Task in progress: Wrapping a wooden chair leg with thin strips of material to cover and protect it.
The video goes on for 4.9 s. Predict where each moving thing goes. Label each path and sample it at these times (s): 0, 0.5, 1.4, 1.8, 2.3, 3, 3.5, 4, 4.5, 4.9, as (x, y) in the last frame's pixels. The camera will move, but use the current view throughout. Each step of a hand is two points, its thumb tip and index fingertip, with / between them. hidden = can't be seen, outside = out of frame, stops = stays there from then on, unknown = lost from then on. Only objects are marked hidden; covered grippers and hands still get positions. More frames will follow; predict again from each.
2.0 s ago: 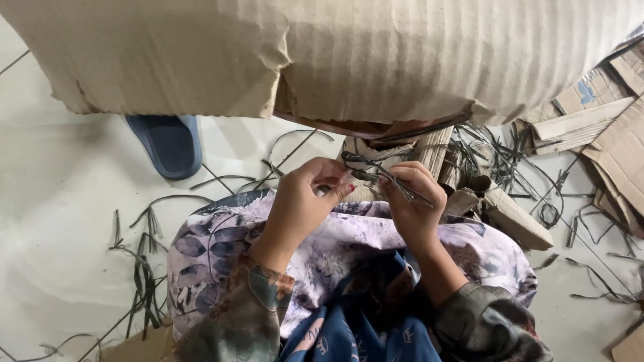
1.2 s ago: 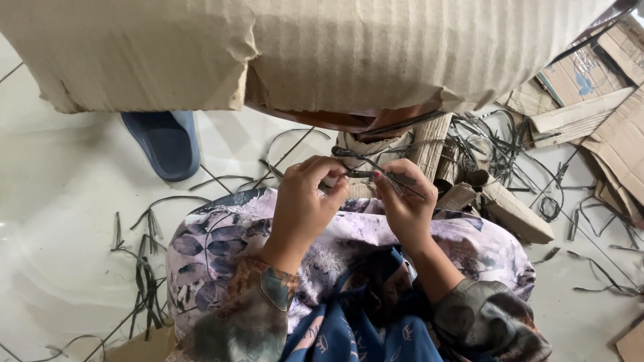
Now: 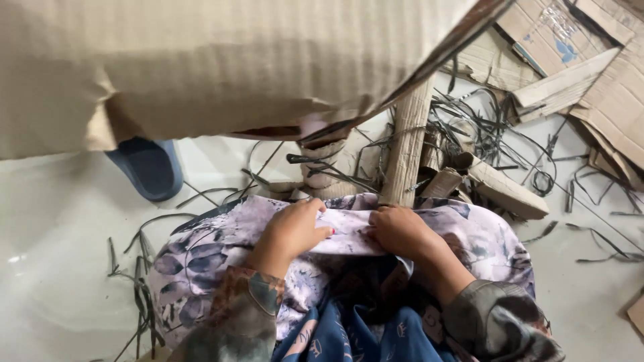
black plastic strip: hidden hidden hidden hidden (316, 203) (377, 147) (311, 156) (321, 188) (326, 187) (316, 188)
left hand: (329, 231)/(321, 214) (375, 221)/(385, 208) (371, 214)/(376, 194) (322, 250)/(347, 218) (270, 233)/(296, 204) (268, 160)/(259, 122) (295, 170)/(304, 162) (302, 213)/(303, 215) (318, 193)/(330, 201) (316, 188)/(313, 183)
right hand: (373, 231)/(376, 227) (394, 246)/(398, 242) (403, 246)/(400, 241) (379, 217)/(358, 199) (328, 220)/(326, 216) (383, 141)/(377, 139) (351, 158)/(357, 161) (339, 193)/(336, 187) (324, 205)/(319, 205) (318, 194)/(311, 197)

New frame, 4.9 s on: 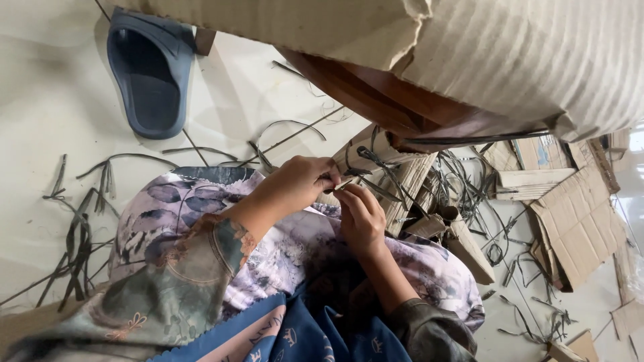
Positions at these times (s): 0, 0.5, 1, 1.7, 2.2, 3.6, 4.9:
black plastic strip: (340, 184) (331, 185) (335, 183) (346, 188) (357, 195) (348, 179) (349, 176)
left hand: (339, 185)/(336, 179) (315, 165)/(311, 152) (334, 192)/(333, 191) (322, 176)/(317, 180) (359, 177)/(354, 177) (350, 183)/(352, 182) (337, 183)/(342, 183)
right hand: (341, 191)/(333, 191) (342, 198)/(333, 197) (341, 203)/(344, 193) (368, 172)/(368, 182) (370, 185)/(369, 189) (356, 181)/(356, 178) (371, 163)/(365, 166)

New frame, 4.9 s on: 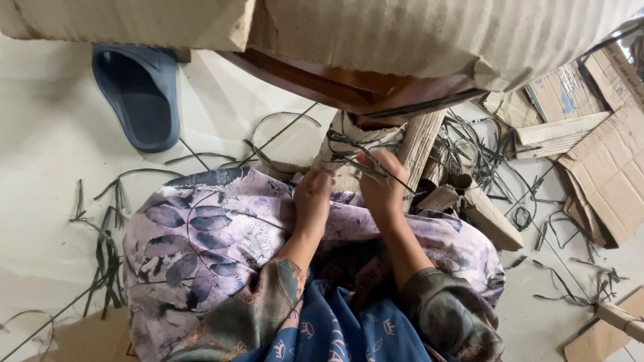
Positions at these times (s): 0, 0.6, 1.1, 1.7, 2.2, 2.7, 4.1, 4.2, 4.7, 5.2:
black plastic strip: (340, 168) (356, 176) (354, 173) (346, 167) (347, 168) (353, 170) (349, 167) (349, 167) (342, 162) (345, 166)
left hand: (330, 177)/(336, 176) (351, 170)/(347, 164) (351, 168)/(351, 167) (347, 173)/(347, 169) (348, 169)/(349, 165) (348, 172)/(353, 171) (354, 169)/(348, 167) (353, 172)/(347, 169) (345, 174)/(348, 167) (337, 178)/(342, 164)
right hand: (359, 152)/(354, 157) (356, 168)/(358, 160) (359, 171)/(355, 177) (353, 163)/(356, 158) (346, 173)/(354, 157) (360, 156)/(358, 158) (358, 158)/(361, 155) (354, 164)/(364, 150) (349, 165)/(368, 149) (346, 166)/(353, 153)

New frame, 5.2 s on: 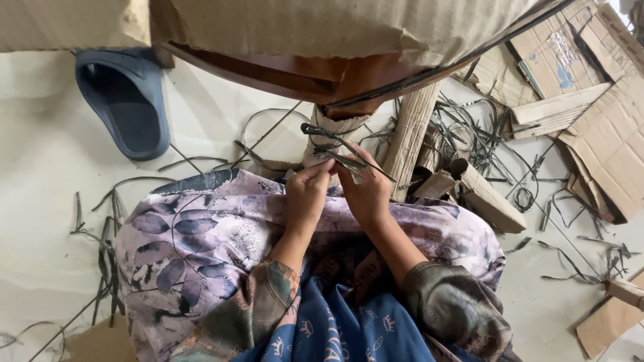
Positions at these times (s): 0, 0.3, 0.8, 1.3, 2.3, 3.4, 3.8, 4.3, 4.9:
black plastic strip: hidden hidden hidden hidden hidden (414, 175) (380, 198) (376, 145) (324, 163)
left hand: (329, 173)/(333, 159) (340, 165)/(339, 159) (335, 168)/(335, 166) (332, 171)/(337, 170) (394, 205)/(401, 197) (404, 186)/(418, 159) (378, 227)/(381, 185) (294, 163)/(295, 130) (299, 163)/(306, 169)
right hand: (336, 161)/(341, 147) (342, 160)/(346, 143) (343, 163)/(351, 149) (354, 144)/(370, 130) (401, 226)/(406, 223) (408, 196)/(406, 178) (365, 214)/(366, 210) (378, 149)/(377, 145) (346, 156)/(348, 159)

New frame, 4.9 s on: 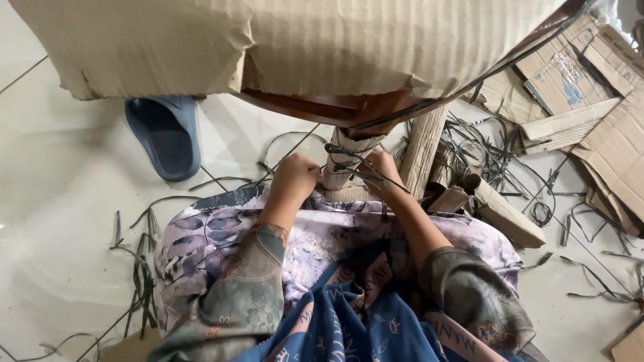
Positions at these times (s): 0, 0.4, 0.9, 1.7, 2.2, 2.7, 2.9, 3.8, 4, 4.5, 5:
black plastic strip: (337, 172) (348, 186) (345, 191) (350, 204) (349, 195) (344, 195) (343, 195) (342, 197) (343, 200) (351, 196) (354, 186)
left hand: (314, 173)/(321, 178) (338, 190)/(334, 189) (347, 185)/(345, 187) (345, 190)/(341, 187) (347, 191)/(339, 190) (336, 190)/(314, 185) (336, 191)/(307, 181) (331, 191)/(336, 190) (314, 201)/(320, 209) (334, 199)/(339, 210) (351, 183)/(346, 181)
right hand: (357, 165)/(359, 168) (360, 183)/(360, 196) (349, 202)/(348, 211) (349, 196)/(350, 192) (354, 197)/(350, 196) (350, 199)/(350, 197) (350, 199)/(350, 196) (351, 201)/(350, 200) (353, 194)/(352, 195) (362, 172)/(359, 173) (369, 184)/(368, 177)

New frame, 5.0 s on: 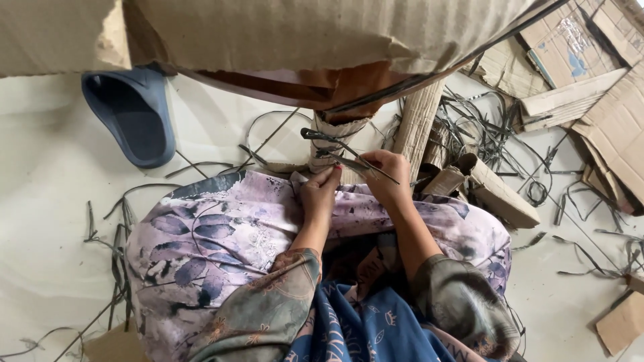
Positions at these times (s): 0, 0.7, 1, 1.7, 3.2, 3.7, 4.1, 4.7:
black plastic strip: (344, 169) (338, 176) (340, 183) (333, 177) (334, 174) (336, 177) (334, 178) hidden
left hand: (341, 166)/(336, 163) (336, 171)/(338, 172) (338, 172)/(337, 172) (333, 179)/(335, 176) (335, 173)/(332, 173) (337, 175)/(322, 177) (334, 193)/(319, 186) (345, 161)/(333, 125)
right hand: (360, 167)/(359, 160) (344, 174)/(345, 183) (343, 173)/(345, 170) (333, 176)/(341, 172) (335, 171)/(340, 169) (336, 169)/(336, 176) (343, 156)/(335, 163) (575, 81)/(468, 35)

